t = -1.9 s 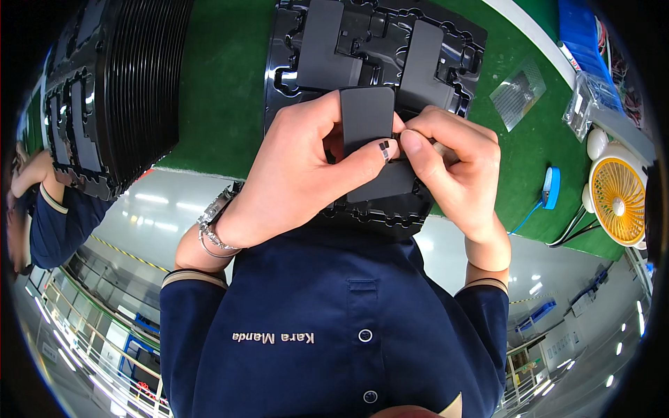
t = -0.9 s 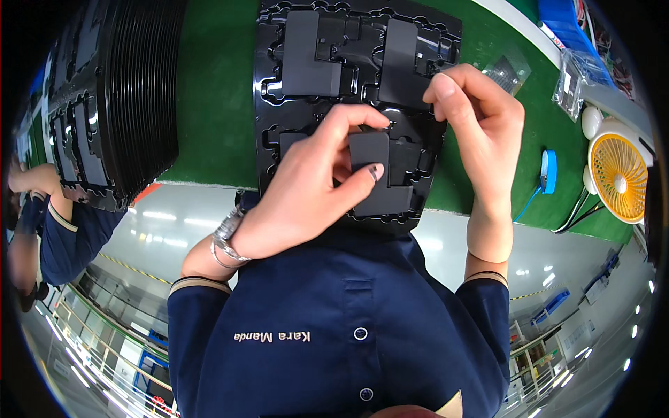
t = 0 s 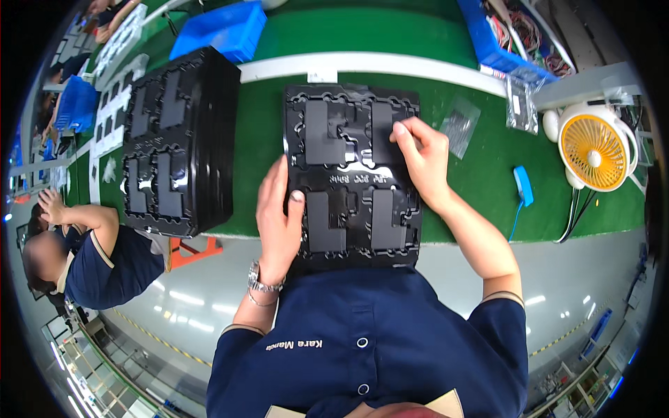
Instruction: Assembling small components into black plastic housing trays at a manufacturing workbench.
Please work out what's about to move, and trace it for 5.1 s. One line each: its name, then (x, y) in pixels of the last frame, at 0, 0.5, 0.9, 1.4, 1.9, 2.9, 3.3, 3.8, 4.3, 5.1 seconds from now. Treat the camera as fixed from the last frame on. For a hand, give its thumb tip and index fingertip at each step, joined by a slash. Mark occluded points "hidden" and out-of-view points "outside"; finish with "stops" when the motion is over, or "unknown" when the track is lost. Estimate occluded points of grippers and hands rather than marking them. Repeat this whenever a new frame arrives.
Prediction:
black plastic tray: (352, 178) (233, 141) (166, 145) (179, 133) (187, 138) (238, 137) (306, 120) (351, 114) (353, 117) (355, 118)
stack of black plastic trays: (178, 146) (178, 146) (178, 146) (180, 146) (186, 147) (241, 143) (308, 127) (352, 123) stops
black L-shaped housing part: (385, 222) (272, 204) (168, 188) (179, 180) (202, 171) (270, 146) (361, 112) (392, 158) (387, 160) (396, 176)
black L-shaped housing part: (320, 136) (173, 98) (133, 120) (151, 109) (150, 120) (179, 136) (238, 115) (305, 69) (310, 69) (316, 65)
black L-shaped housing part: (384, 134) (257, 70) (167, 104) (185, 95) (186, 94) (216, 85) (284, 56) (381, 62) (381, 66) hidden
black L-shaped housing part: (322, 225) (203, 210) (142, 187) (157, 176) (171, 188) (226, 202) (307, 178) (312, 165) (310, 163) (278, 180)
clear plastic sticker sheet: (459, 127) (459, 127) (459, 127) (459, 127) (459, 127) (459, 127) (459, 127) (459, 127) (477, 115) hidden
left hand: (291, 191)/(284, 158) (157, 185)/(148, 156) (121, 167)/(121, 152) (134, 159)/(131, 145) (142, 173)/(163, 167) (170, 148)/(188, 130) (206, 130)/(214, 114) (273, 63)/(280, 48) (277, 58)/(287, 45) (276, 112)/(271, 77)
right hand: (395, 127)/(396, 136) (433, 105)/(426, 120) (415, 109)/(412, 124) (439, 102)/(432, 118) (415, 107)/(412, 112) (317, 98)/(305, 110) (404, 73)/(391, 83) (457, 152)/(443, 152) (478, 140)/(479, 129) (332, 44)/(337, 33)

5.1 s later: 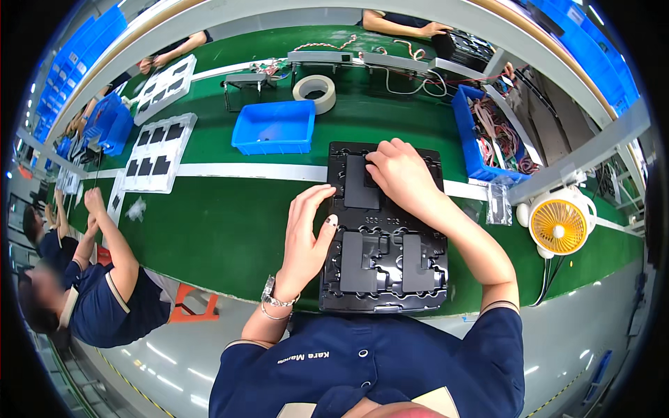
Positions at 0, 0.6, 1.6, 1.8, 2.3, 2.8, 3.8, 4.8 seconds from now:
black L-shaped housing part: (359, 184) (362, 179) (323, 191) (320, 191) (327, 196) (328, 202) (331, 220) (355, 177)
black L-shaped housing part: hidden hidden hidden hidden hidden (385, 166) hidden (414, 182)
left hand: (333, 217)/(332, 191) (350, 190)/(339, 154) (329, 197)/(334, 194) (325, 200)/(330, 193) (336, 199)/(333, 186) (337, 203)/(329, 186) (335, 194)/(350, 219) (351, 175)/(347, 148)
right hand: (372, 170)/(375, 161) (362, 159)/(370, 150) (342, 171)/(339, 162) (337, 186)/(337, 185) (338, 193)/(340, 190) (338, 196)/(341, 192) (350, 178)/(354, 175) (415, 161)/(423, 155)

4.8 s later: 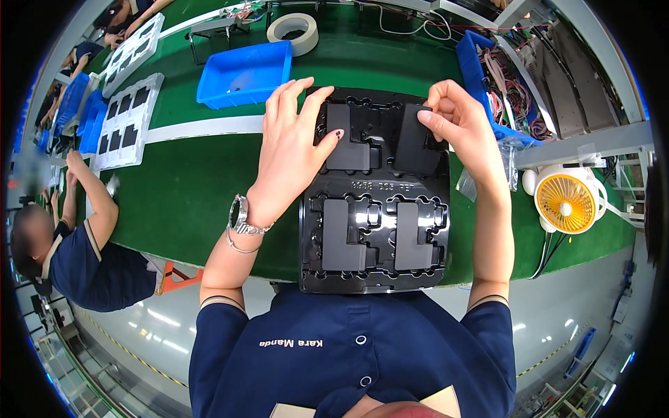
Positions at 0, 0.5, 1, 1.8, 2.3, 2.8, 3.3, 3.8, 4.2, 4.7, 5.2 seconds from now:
black L-shaped housing part: (416, 141) (338, 138) (338, 144) (338, 147) (346, 149) (343, 182) (364, 182) (421, 143) (412, 145) stops
black L-shaped housing part: (339, 238) (339, 238) (339, 238) (339, 238) (339, 238) (339, 238) (339, 238) (339, 238) (339, 238) (328, 245) (346, 268)
left hand: (337, 129)/(331, 95) (356, 154)/(359, 146) (357, 156)/(356, 139) (354, 166)/(350, 137) (362, 166)/(358, 141) (343, 157)/(360, 198) (351, 161)/(362, 174) (326, 222)/(338, 202) (332, 221)/(346, 201) (335, 243)/(336, 216) (359, 268)/(351, 218)
right hand: (419, 114)/(428, 108) (374, 129)/(372, 125) (364, 142)/(365, 144) (363, 150)/(365, 149) (365, 149)/(369, 151) (369, 136)/(370, 128) (372, 147)/(369, 125) (430, 113)/(425, 103) (458, 151)/(455, 146) (425, 212)/(422, 201) (370, 261)/(374, 256)

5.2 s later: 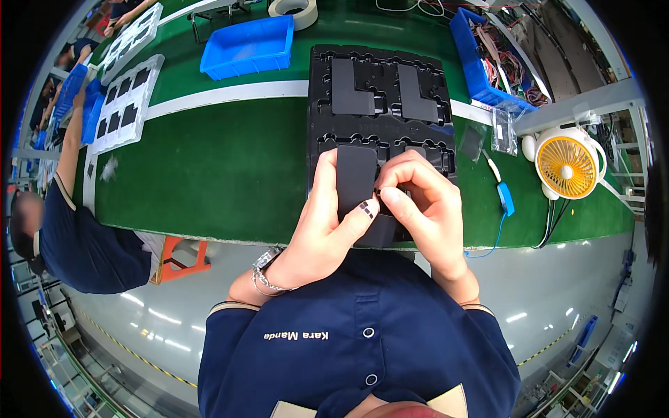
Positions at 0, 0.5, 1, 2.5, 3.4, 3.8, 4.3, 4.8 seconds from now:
black L-shaped housing part: (417, 166) (417, 166) (417, 166) (412, 191) (367, 182) (368, 188) (372, 229) (399, 236)
black L-shaped housing part: (359, 195) (365, 204) (367, 202) (352, 200) (343, 161) stops
left hand: (370, 204)/(360, 153) (370, 215)/(358, 162) (376, 214)/(360, 161) (381, 202)/(376, 161) (378, 198)/(372, 173) (379, 203)/(379, 183) (373, 191)/(381, 232) (384, 220)/(391, 206)
right hand: (382, 194)/(385, 191) (380, 204)/(387, 197) (380, 200)/(384, 199) (421, 165)/(432, 142) (384, 185)/(388, 182) (388, 188)/(387, 187) (400, 175)/(396, 161) (409, 205)/(398, 169)

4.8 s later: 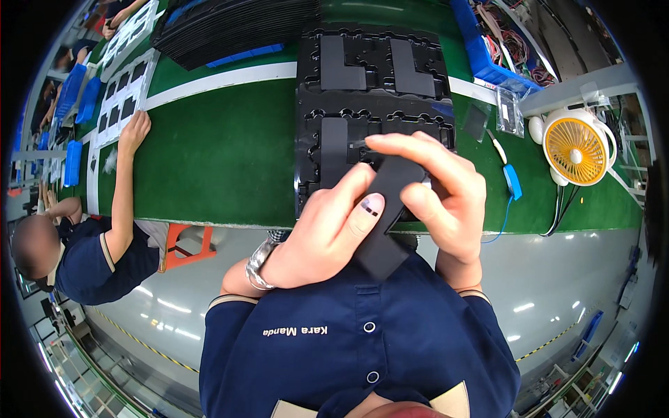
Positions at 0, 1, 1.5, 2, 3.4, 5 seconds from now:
black plastic tray: (376, 113) (364, 112) (266, 147) (219, 154) (226, 132) (226, 132)
black L-shaped housing part: (387, 214) (426, 165) (298, 201) (243, 181) (233, 147) (233, 147)
black L-shaped housing part: (337, 67) (322, 54) (204, 110) (190, 126) (201, 108) (201, 108)
black L-shaped housing part: (408, 71) (406, 64) (279, 79) (237, 114) (241, 100) (241, 100)
black L-shaped housing part: (334, 153) (320, 164) (217, 215) (193, 193) (199, 169) (199, 169)
left hand: (373, 197)/(383, 183) (281, 173)/(262, 122) (189, 222)/(188, 187) (175, 200)/(171, 177) (338, 89)/(337, 79) (306, 78)/(325, 75)
right hand: (399, 181)/(385, 141) (435, 155)/(438, 134) (400, 113)/(399, 99) (343, 47)/(346, 39) (346, 75)/(352, 71) (427, 40)/(429, 44)

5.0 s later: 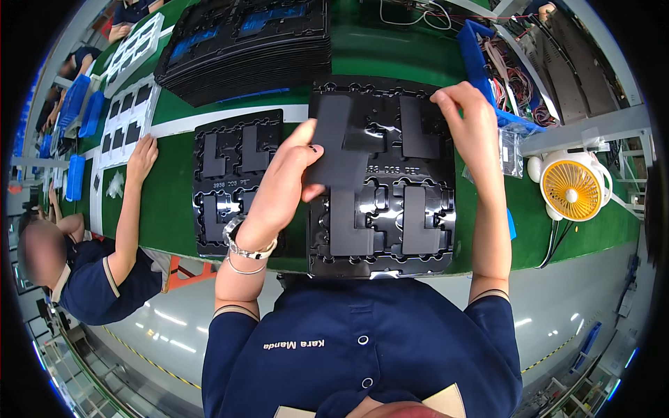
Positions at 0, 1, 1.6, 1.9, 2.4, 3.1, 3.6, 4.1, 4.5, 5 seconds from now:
black L-shaped housing part: (337, 141) hidden hidden hidden (344, 126) stops
black L-shaped housing part: (416, 130) (354, 138) (344, 145) (344, 148) (347, 149) (353, 152) (364, 185) (373, 187) (426, 118) (413, 134)
left hand: (318, 145)/(336, 140) (369, 158)/(371, 139) (359, 147)/(361, 143) (360, 152)/(358, 148) (362, 160)/(355, 144) (370, 163)/(362, 141) (358, 152)/(381, 187) (362, 166)/(365, 178) (328, 212)/(339, 190) (335, 221)/(350, 201)
right hand: (436, 96)/(437, 98) (390, 119)/(388, 107) (371, 138)/(372, 140) (370, 142)/(370, 143) (369, 152)/(375, 145) (373, 149)/(375, 148) (385, 133)/(382, 120) (384, 148)/(377, 118) (436, 92)/(432, 76) (427, 193)/(424, 185)

